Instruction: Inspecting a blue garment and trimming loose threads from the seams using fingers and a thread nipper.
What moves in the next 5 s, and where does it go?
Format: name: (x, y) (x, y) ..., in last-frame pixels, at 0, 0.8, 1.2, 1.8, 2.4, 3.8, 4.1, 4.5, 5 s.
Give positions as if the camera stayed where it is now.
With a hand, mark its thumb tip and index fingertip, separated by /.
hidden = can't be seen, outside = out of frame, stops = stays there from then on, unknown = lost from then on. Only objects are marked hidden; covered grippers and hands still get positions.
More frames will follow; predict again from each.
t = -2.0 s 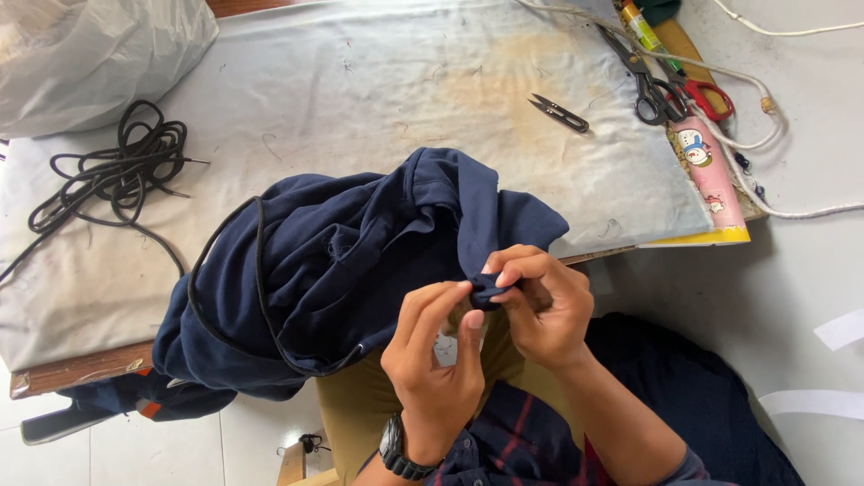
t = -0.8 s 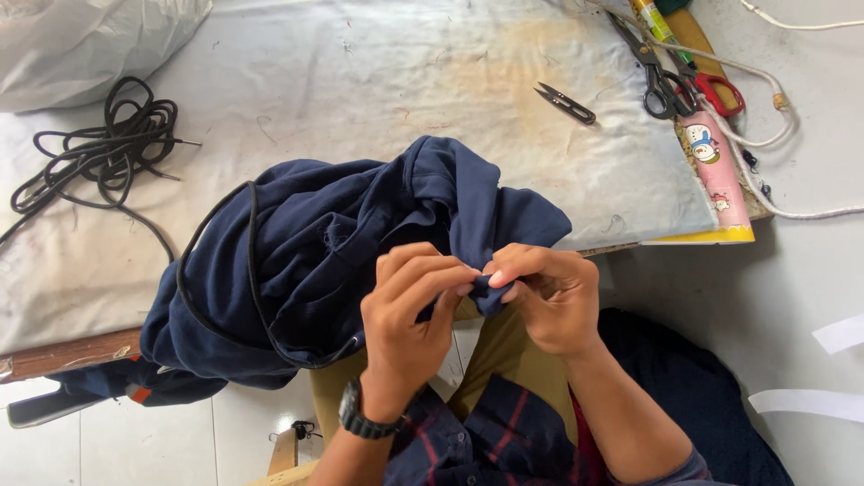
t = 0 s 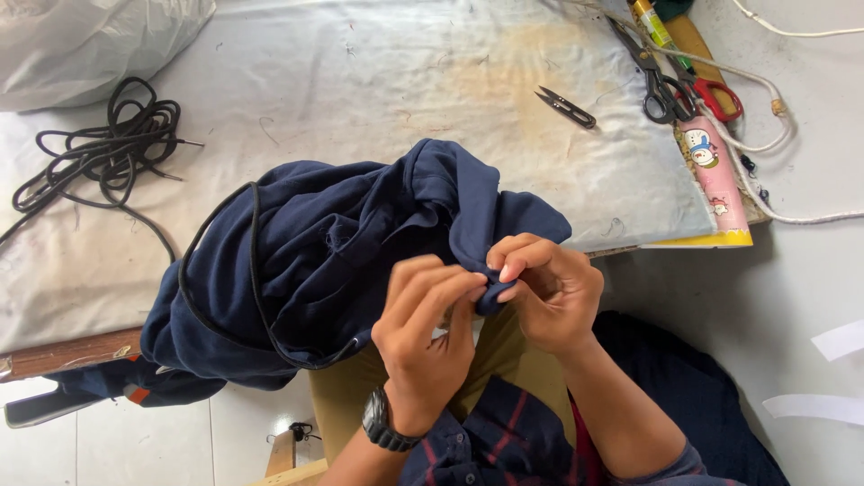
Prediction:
left hand: (470, 277)/(480, 282) (486, 311)/(479, 298) (469, 306)/(474, 295) (488, 330)/(470, 306) (453, 284)/(466, 291) (431, 280)/(429, 287) (452, 283)/(449, 283) (443, 280)/(441, 286) (465, 283)/(455, 285)
right hand: (502, 288)/(504, 280) (484, 286)/(485, 292) (485, 303)/(481, 299) (486, 276)/(469, 289) (480, 306)/(479, 304) (481, 297)/(478, 292) (482, 288)/(472, 293) (490, 283)/(487, 295) (528, 311)/(515, 300)

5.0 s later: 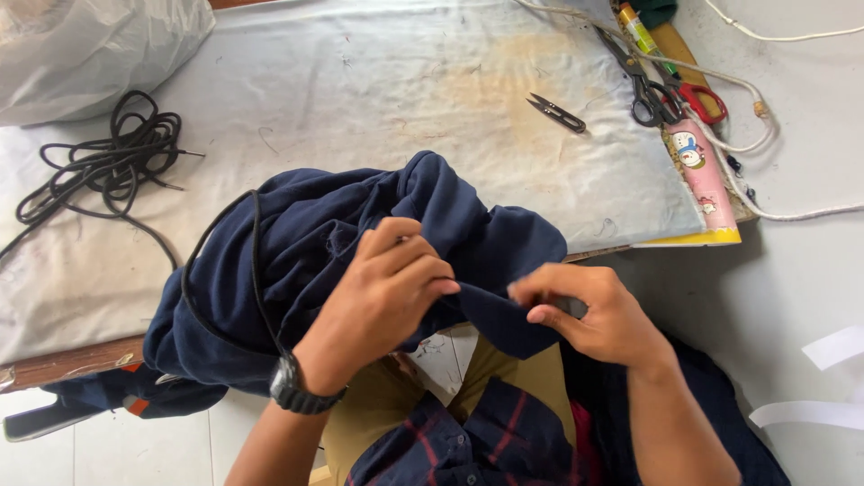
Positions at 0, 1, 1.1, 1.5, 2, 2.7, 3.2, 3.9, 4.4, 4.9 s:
navy blue hoodie: (356, 262) (354, 259) (357, 258) (366, 245) (364, 254) (358, 254) stops
left hand: (463, 279)/(453, 281) (459, 304)/(462, 291) (459, 305)/(464, 293) (454, 298)/(459, 304) (471, 306)/(475, 313) (463, 306)/(458, 287) (473, 310)/(465, 306) (459, 311)/(466, 305) (455, 314)/(452, 306) (427, 315)/(426, 319)
right hand: (525, 306)/(513, 296) (478, 309)/(476, 312) (479, 309)/(475, 312) (474, 302)/(471, 303) (481, 301)/(466, 291) (478, 306)/(476, 296) (486, 304)/(480, 298) (478, 292)/(473, 296) (466, 312)/(463, 309) (450, 317)/(434, 311)

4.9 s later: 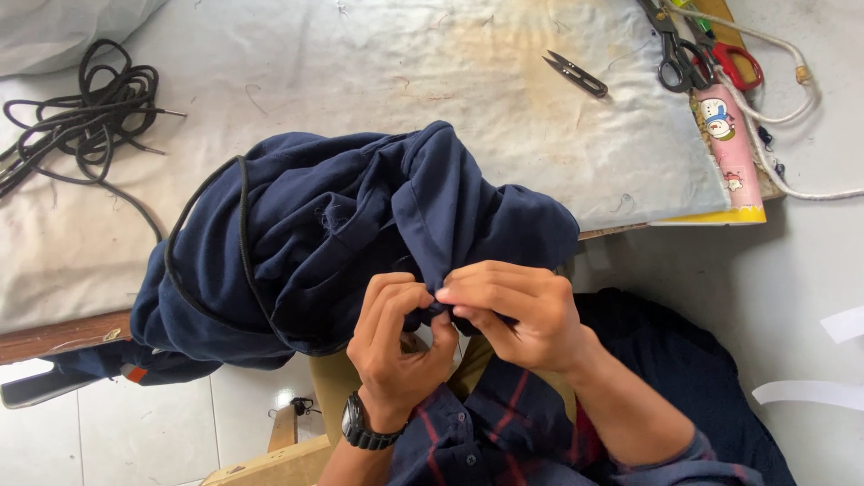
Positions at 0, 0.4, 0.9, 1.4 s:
navy blue hoodie: (352, 234) (356, 244) (370, 255) (365, 250)
left hand: (431, 302)/(430, 307) (427, 319)/(426, 314) (466, 326)/(390, 297) (440, 310)/(442, 318)
right hand: (458, 307)/(440, 299) (441, 295)/(439, 295) (423, 267)/(438, 277) (442, 231)/(459, 244)

